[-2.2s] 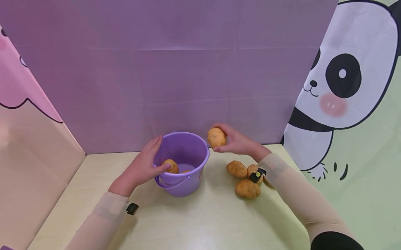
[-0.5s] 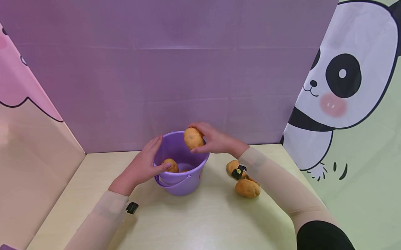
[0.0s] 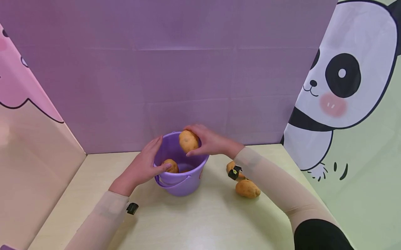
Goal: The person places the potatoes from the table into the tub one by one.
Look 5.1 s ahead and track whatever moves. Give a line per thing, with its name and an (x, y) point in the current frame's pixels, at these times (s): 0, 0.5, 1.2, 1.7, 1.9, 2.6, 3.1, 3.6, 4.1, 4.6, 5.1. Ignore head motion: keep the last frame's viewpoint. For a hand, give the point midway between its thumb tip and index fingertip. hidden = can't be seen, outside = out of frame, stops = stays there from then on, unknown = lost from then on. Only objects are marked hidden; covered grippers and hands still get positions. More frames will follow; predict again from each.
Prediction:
round yellow-brown potato: (189, 141) (186, 143) (184, 144) (186, 164) stops
right hand: (181, 142) (178, 143) (176, 145) (177, 144) (179, 144) (203, 142) (215, 154) (221, 167) (228, 178) (230, 184) (231, 187)

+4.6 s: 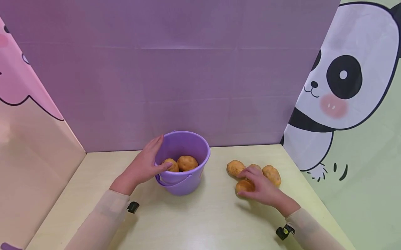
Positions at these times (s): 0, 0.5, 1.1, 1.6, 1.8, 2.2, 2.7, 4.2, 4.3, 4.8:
oblong yellow-brown potato: (246, 188) (246, 188) (245, 192) (243, 192) (243, 192) (243, 190) (240, 186) (232, 168) (232, 167) (229, 164)
right hand: (231, 184) (232, 187) (231, 190) (230, 191) (230, 191) (229, 188) (228, 185) (219, 169) (219, 168) (216, 165)

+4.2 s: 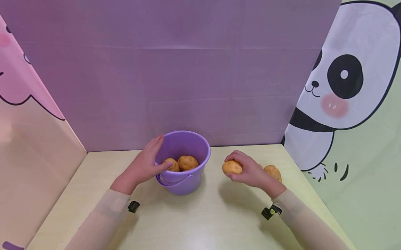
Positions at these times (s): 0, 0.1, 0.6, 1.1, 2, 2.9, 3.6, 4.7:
oblong yellow-brown potato: (233, 168) (232, 167) (230, 163) (227, 160) (215, 153) (197, 146) (189, 147) (184, 159)
right hand: (220, 168) (219, 168) (216, 165) (214, 160) (203, 154) (184, 148) (177, 148) (174, 150)

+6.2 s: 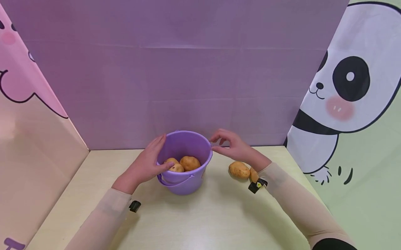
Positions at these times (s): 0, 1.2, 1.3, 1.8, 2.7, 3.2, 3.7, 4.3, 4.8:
oval speckled potato: (274, 177) (274, 177) (274, 177) (274, 177) (274, 177) (274, 177) (273, 176) (275, 173) (275, 165)
right hand: (205, 146) (238, 157) (241, 158) (252, 163) (262, 170) (263, 172) (260, 174) (262, 171) (262, 163)

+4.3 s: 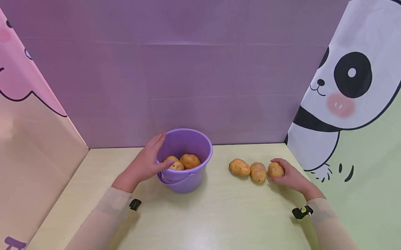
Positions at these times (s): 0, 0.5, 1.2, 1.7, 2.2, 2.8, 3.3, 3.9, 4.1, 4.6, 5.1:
oval speckled potato: (276, 171) (276, 164) (266, 160) (257, 158) (247, 153) (237, 146) (226, 142) (209, 141) (207, 141) (199, 142) (194, 143)
right hand: (262, 169) (263, 161) (254, 156) (244, 155) (234, 151) (224, 145) (213, 142) (197, 141) (194, 142) (187, 142) (182, 143)

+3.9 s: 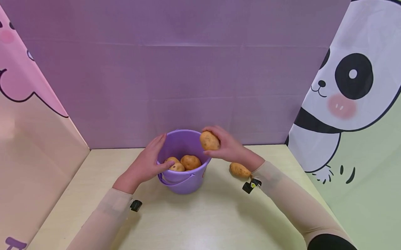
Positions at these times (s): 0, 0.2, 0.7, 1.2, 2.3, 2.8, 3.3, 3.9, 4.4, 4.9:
oval speckled potato: (210, 142) (207, 142) (199, 143) (194, 144) (191, 148) (192, 149) (197, 159) stops
right hand: (197, 142) (194, 143) (187, 143) (183, 144) (180, 148) (181, 151) (182, 152) (198, 146) (213, 148) (221, 154)

